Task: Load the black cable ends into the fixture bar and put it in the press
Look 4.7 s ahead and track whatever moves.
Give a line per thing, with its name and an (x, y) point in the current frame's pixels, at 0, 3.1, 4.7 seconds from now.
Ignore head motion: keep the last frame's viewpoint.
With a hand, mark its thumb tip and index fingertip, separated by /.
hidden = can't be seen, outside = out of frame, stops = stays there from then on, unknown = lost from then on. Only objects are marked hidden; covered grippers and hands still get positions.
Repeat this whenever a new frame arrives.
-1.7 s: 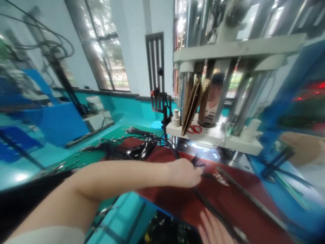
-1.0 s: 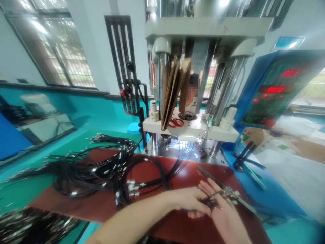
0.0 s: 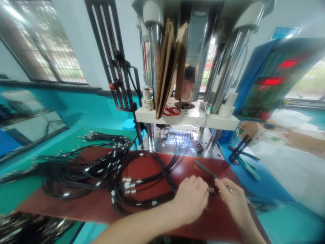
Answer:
left hand: (206, 192)/(205, 192) (210, 190)/(208, 186) (216, 193)/(214, 192)

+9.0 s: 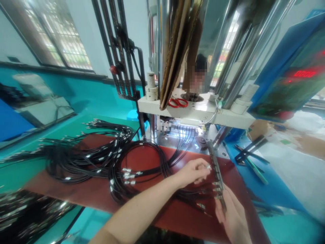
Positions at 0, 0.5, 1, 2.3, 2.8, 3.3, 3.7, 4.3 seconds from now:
metal fixture bar: (216, 174) (214, 173) (212, 172) (211, 171) (209, 169) (210, 170) stops
left hand: (212, 171)/(210, 170) (212, 179)/(207, 179) (204, 166)/(202, 165) (199, 156)/(198, 161) (201, 163)/(199, 167) (203, 167)/(202, 166) (181, 193)/(183, 194) (181, 197)/(177, 197)
right hand: (223, 188)/(217, 182) (221, 190)/(218, 184) (220, 189)/(216, 183) (215, 192)/(214, 183) (214, 194)/(213, 186) unknown

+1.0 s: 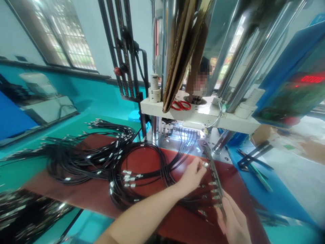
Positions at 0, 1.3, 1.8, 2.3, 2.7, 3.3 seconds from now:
left hand: (206, 171)/(204, 171) (201, 160)/(200, 166) (204, 168)/(201, 172) (205, 173)/(205, 171) (182, 200)/(184, 200) (182, 203)/(178, 203)
right hand: (223, 196)/(219, 190) (218, 200)/(217, 190) (217, 201)/(216, 192) unknown

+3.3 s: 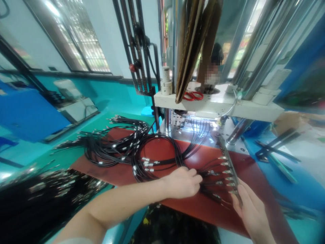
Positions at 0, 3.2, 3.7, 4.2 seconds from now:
black cable bundle: (178, 153) (172, 141) stops
black cable bundle: (190, 150) hidden (196, 135) (209, 147)

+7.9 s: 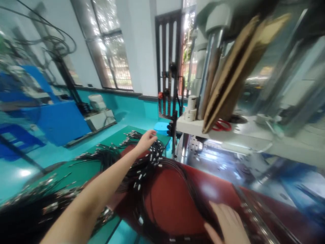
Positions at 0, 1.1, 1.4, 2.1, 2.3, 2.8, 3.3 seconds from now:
black cable bundle: (188, 183) (182, 161) (183, 155) (183, 160) (178, 156) (202, 166) (207, 167)
left hand: (156, 140)/(157, 136) (218, 184)/(213, 179) (216, 165)/(211, 163) (217, 174)/(213, 172) (226, 162)/(220, 159) (206, 157)/(218, 152) (227, 164)/(228, 152)

